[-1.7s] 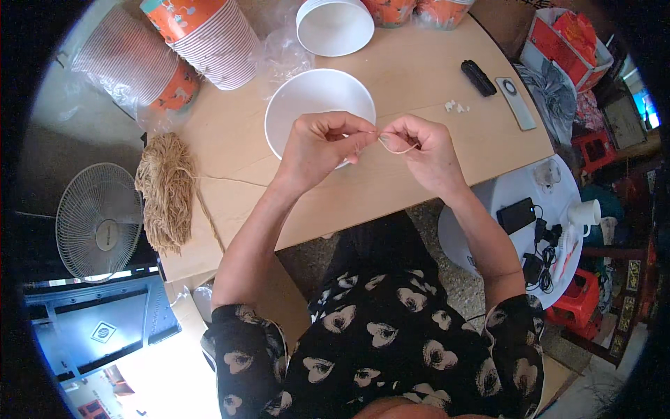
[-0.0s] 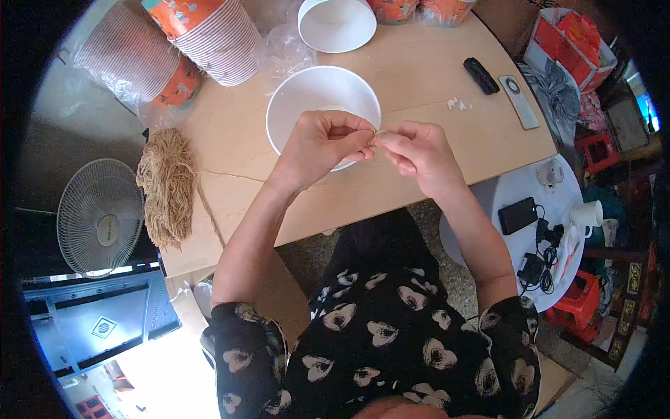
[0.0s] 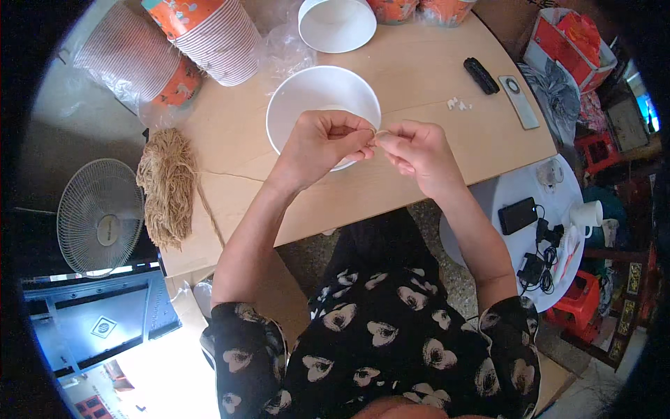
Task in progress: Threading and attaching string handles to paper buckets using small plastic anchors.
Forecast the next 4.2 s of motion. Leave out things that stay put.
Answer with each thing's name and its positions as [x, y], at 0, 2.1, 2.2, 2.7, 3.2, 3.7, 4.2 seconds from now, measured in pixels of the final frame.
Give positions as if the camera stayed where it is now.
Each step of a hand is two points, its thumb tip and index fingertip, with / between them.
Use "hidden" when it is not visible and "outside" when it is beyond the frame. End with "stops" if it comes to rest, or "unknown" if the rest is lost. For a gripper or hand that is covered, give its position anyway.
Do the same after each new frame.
right hand: [381, 138]/[378, 145] [384, 137]/[384, 133] [384, 137]/[383, 133] [384, 139]/[382, 137] [384, 138]/[380, 136] [388, 135]/[383, 137] [395, 130]/[385, 135]

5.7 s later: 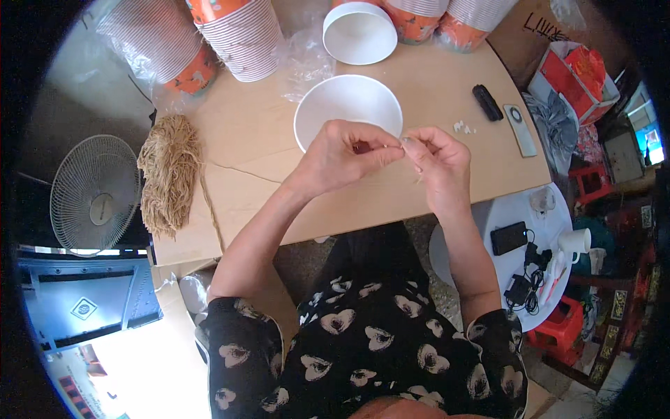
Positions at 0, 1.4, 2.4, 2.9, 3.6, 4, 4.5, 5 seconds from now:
orange and white paper bucket: [348, 115] [348, 115] [348, 115] [348, 115] [305, 150] [305, 148] [303, 149] [305, 143]
piece of tan twine: [406, 150] [323, 196] [275, 197] [295, 190] [291, 168] stops
left hand: [394, 158]/[395, 153] [296, 104]/[318, 94] [308, 238]/[306, 224] [314, 243]/[311, 240] [295, 199]/[290, 193] [303, 192]/[298, 189] [303, 189]/[300, 185] [303, 187]/[300, 183]
right hand: [405, 140]/[401, 133] [373, 256]/[363, 253] [354, 230]/[355, 229] [332, 232]/[332, 227] [323, 186]/[320, 180] [324, 186]/[321, 179] [324, 186]/[321, 179] [312, 172]/[305, 169]

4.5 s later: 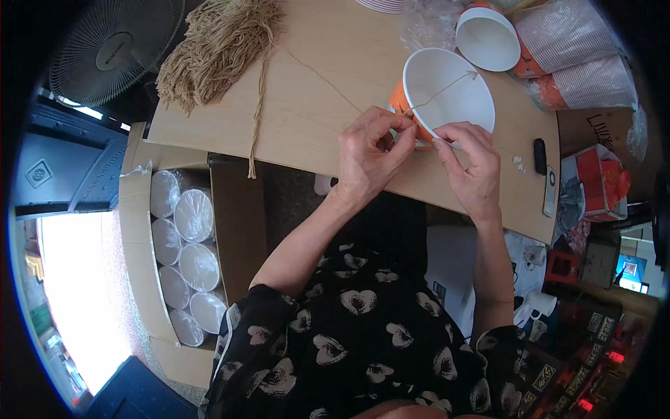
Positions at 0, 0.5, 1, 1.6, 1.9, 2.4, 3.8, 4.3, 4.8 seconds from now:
orange and white paper bucket: [444, 96] [447, 93] [451, 91] [454, 94] [464, 97] [530, 120] stops
piece of tan twine: [418, 106] [416, 104] [414, 103] [412, 104] [389, 118] [444, 101] [458, 123] [468, 112] [464, 110]
left hand: [410, 131]/[408, 125] [410, 129]/[409, 123] [412, 130]/[405, 118] [409, 126]/[407, 120] [379, 118]/[382, 110] [452, 89]/[454, 88] [461, 104]/[457, 110] [453, 112]/[455, 109] [447, 118]/[448, 121]
right hand: [439, 141]/[442, 133] [430, 121]/[421, 114] [429, 117]/[429, 116] [431, 119]/[425, 116] [437, 123]/[437, 122] [448, 126]/[447, 123] [475, 131]/[472, 127] [481, 115]/[473, 114] [481, 112]/[472, 107]

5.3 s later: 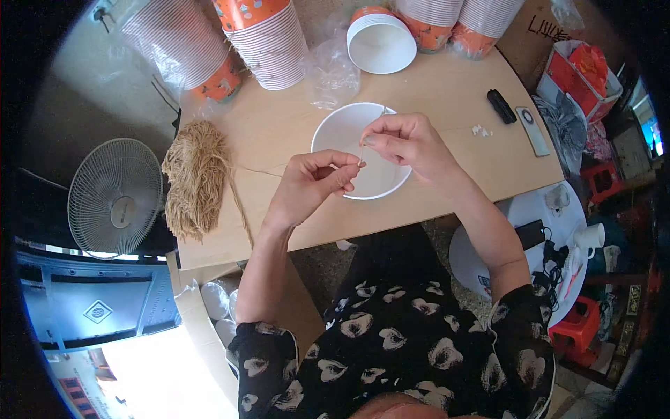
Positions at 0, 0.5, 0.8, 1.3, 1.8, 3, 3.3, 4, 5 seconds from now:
piece of tan twine: [362, 153] [357, 156] [358, 153] [359, 170] [359, 168] [365, 167] [364, 169] stops
left hand: [355, 170]/[360, 166] [352, 164]/[351, 151] [344, 162]/[343, 156] [348, 163]/[349, 160] [350, 170]/[352, 163] [358, 175]/[359, 170] [356, 175]/[359, 168] [359, 180]/[357, 174] [353, 188]/[358, 157]
right hand: [370, 141]/[363, 143] [358, 152]/[357, 156] [365, 143]/[355, 143] [362, 180]/[368, 169] [370, 170]/[371, 166] [376, 164]/[371, 163] [372, 166]/[364, 160] [374, 163]/[368, 160] [374, 159]/[373, 165]

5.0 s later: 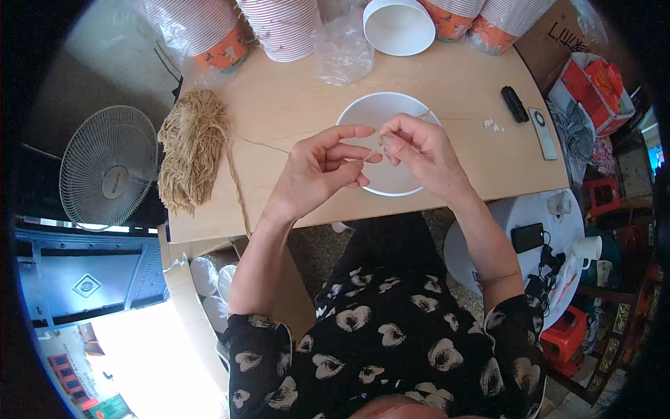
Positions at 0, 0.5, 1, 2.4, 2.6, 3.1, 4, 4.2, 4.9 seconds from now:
orange and white paper bucket: [389, 144] [389, 144] [389, 144] [417, 188] [413, 191] [414, 202] [421, 202] [386, 161] outside
piece of tan twine: [374, 153] [384, 153] [383, 158] [426, 144] [390, 166] [380, 188] [377, 178] [377, 178] hidden
left hand: [360, 166]/[368, 134] [372, 156]/[373, 157] [352, 165]/[349, 159] [394, 183]/[379, 149] [371, 155]/[369, 147] [393, 210]/[375, 149] [342, 181]/[348, 190] [322, 209]/[355, 208] unknown
right hand: [384, 138]/[383, 144] [397, 152]/[402, 148] [430, 165]/[434, 159] [424, 122]/[420, 126] [422, 158]/[414, 141] [414, 143]/[414, 153] [423, 156]/[417, 153] [415, 115]/[411, 114] outside

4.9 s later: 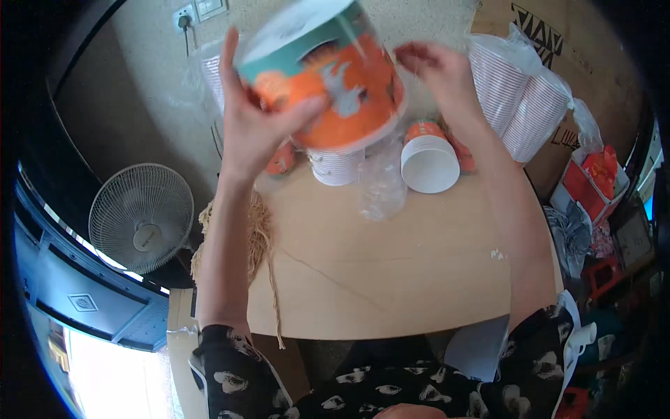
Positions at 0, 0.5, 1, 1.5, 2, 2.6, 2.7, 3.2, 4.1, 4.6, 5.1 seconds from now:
orange and white paper bucket: [322, 75] [334, 51] [340, 82] [329, 85] [329, 85] [329, 85] [329, 85] hidden hidden hidden hidden
orange and white paper bucket: [429, 169] [429, 169] [429, 169] [431, 170] [435, 169] [438, 178] [442, 197] [418, 240] [410, 247] stops
piece of tan twine: [330, 279] [330, 279] [330, 279] [330, 279] [330, 279] [330, 279] [330, 279] [330, 279] [346, 295] [355, 299] [397, 329]
left hand: [320, 103]/[248, 42] [360, 60]/[302, 18] [354, 88]/[313, 56] [409, 166]/[401, 160] [410, 163]/[406, 157] [407, 181]/[402, 169] [407, 194]/[405, 184] [341, 245]/[343, 244] [399, 321]/[396, 319] [402, 324]/[405, 314] [406, 319]/[405, 313]
right hand: [405, 60]/[395, 52] [370, 49]/[364, 47] [370, 93]/[365, 89] [453, 179]/[461, 179] [455, 180]/[461, 182] [451, 226]/[468, 180] [447, 247]/[463, 190] [437, 253]/[425, 243] [406, 316]/[402, 309] [411, 328]/[407, 323] [420, 329]/[419, 328]

